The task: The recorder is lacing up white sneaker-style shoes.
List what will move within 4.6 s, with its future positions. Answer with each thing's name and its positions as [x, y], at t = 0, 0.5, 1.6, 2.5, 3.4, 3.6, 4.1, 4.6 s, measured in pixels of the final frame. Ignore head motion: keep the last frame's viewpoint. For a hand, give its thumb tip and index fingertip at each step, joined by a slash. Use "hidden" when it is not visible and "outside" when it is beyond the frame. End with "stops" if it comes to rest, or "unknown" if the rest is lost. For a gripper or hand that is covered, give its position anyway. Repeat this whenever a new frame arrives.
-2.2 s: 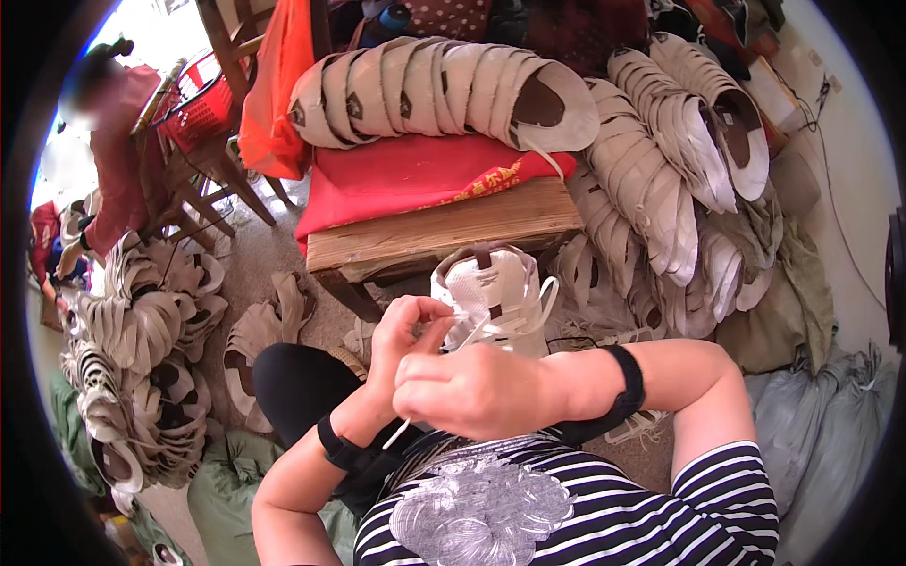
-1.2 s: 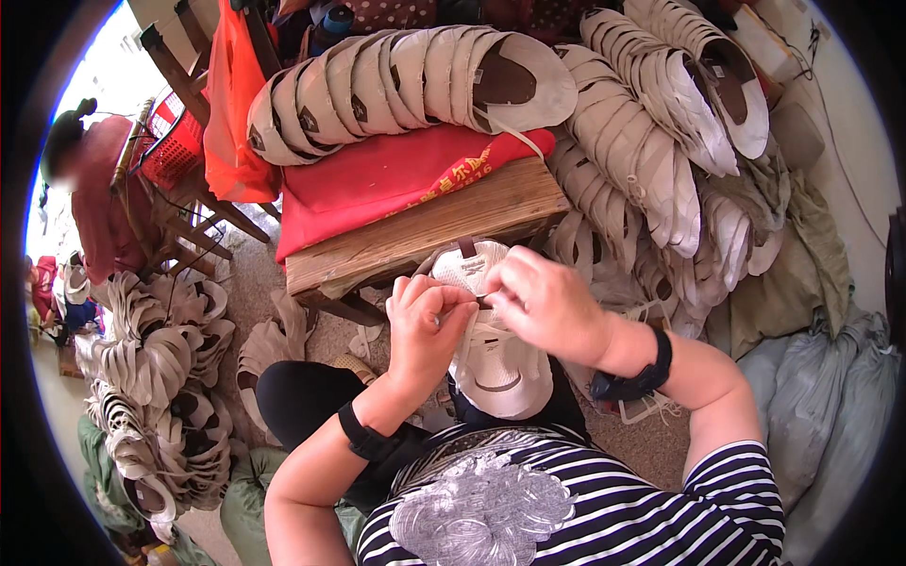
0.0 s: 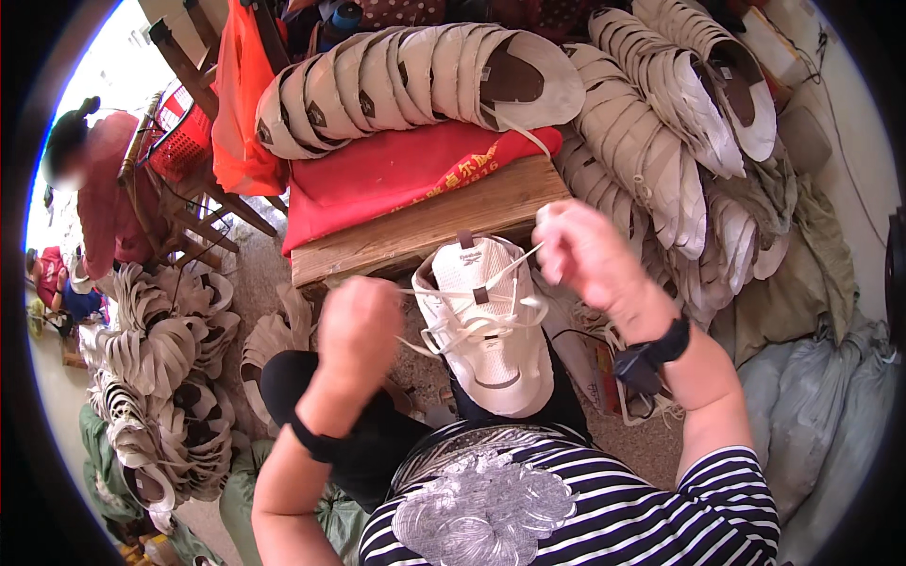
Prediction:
left hand: [390, 297]/[392, 296] [424, 341]/[419, 323] [447, 309]/[439, 302] [386, 319]/[386, 316] [288, 312]/[282, 289] [374, 308]/[380, 292] [432, 318]/[436, 327] [435, 305]/[425, 312]
right hand: [545, 221]/[549, 227] [524, 270]/[526, 253] [519, 319]/[519, 307] [534, 277]/[531, 281] [626, 256]/[620, 250] [548, 269]/[543, 265] [529, 286]/[531, 291] [528, 288]/[536, 283]

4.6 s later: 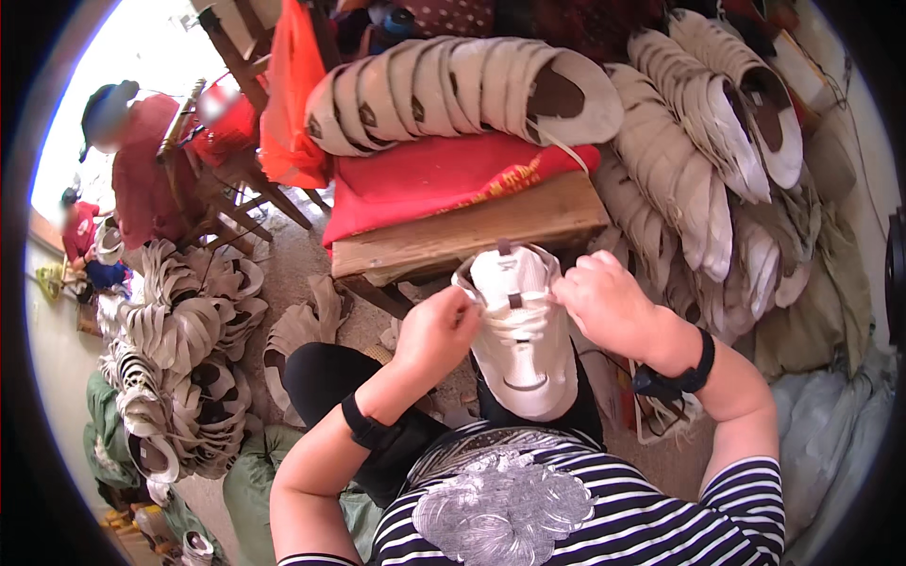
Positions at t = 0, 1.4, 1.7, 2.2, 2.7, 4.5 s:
white shoelace: [514, 310] [497, 324] [509, 308] [508, 296] [502, 309] [515, 316]
left hand: [475, 309]/[464, 315] [486, 216]/[487, 221] [519, 299]/[524, 303] [404, 264]/[415, 275] [459, 245]/[483, 247] [463, 306]/[462, 322]
right hand: [564, 301]/[571, 297] [498, 270]/[500, 290] [497, 261]/[490, 271] [554, 234]/[542, 219] [525, 220]/[505, 200] [567, 292]/[563, 289]

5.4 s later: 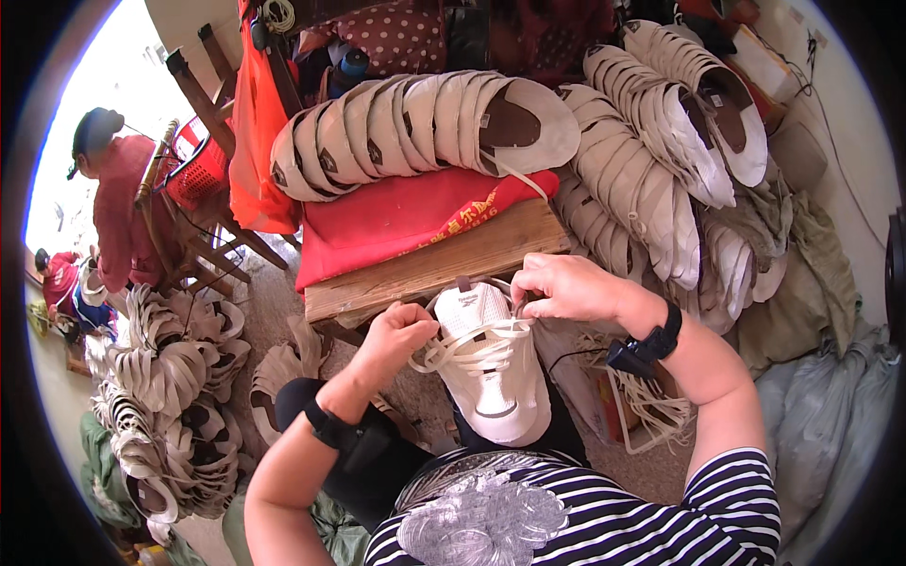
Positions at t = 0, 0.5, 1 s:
left hand: [435, 327]/[432, 333] [458, 314]/[455, 315] [417, 317]/[427, 307]
right hand: [526, 313]/[525, 300] [514, 317]/[522, 306] [492, 258]/[497, 255]

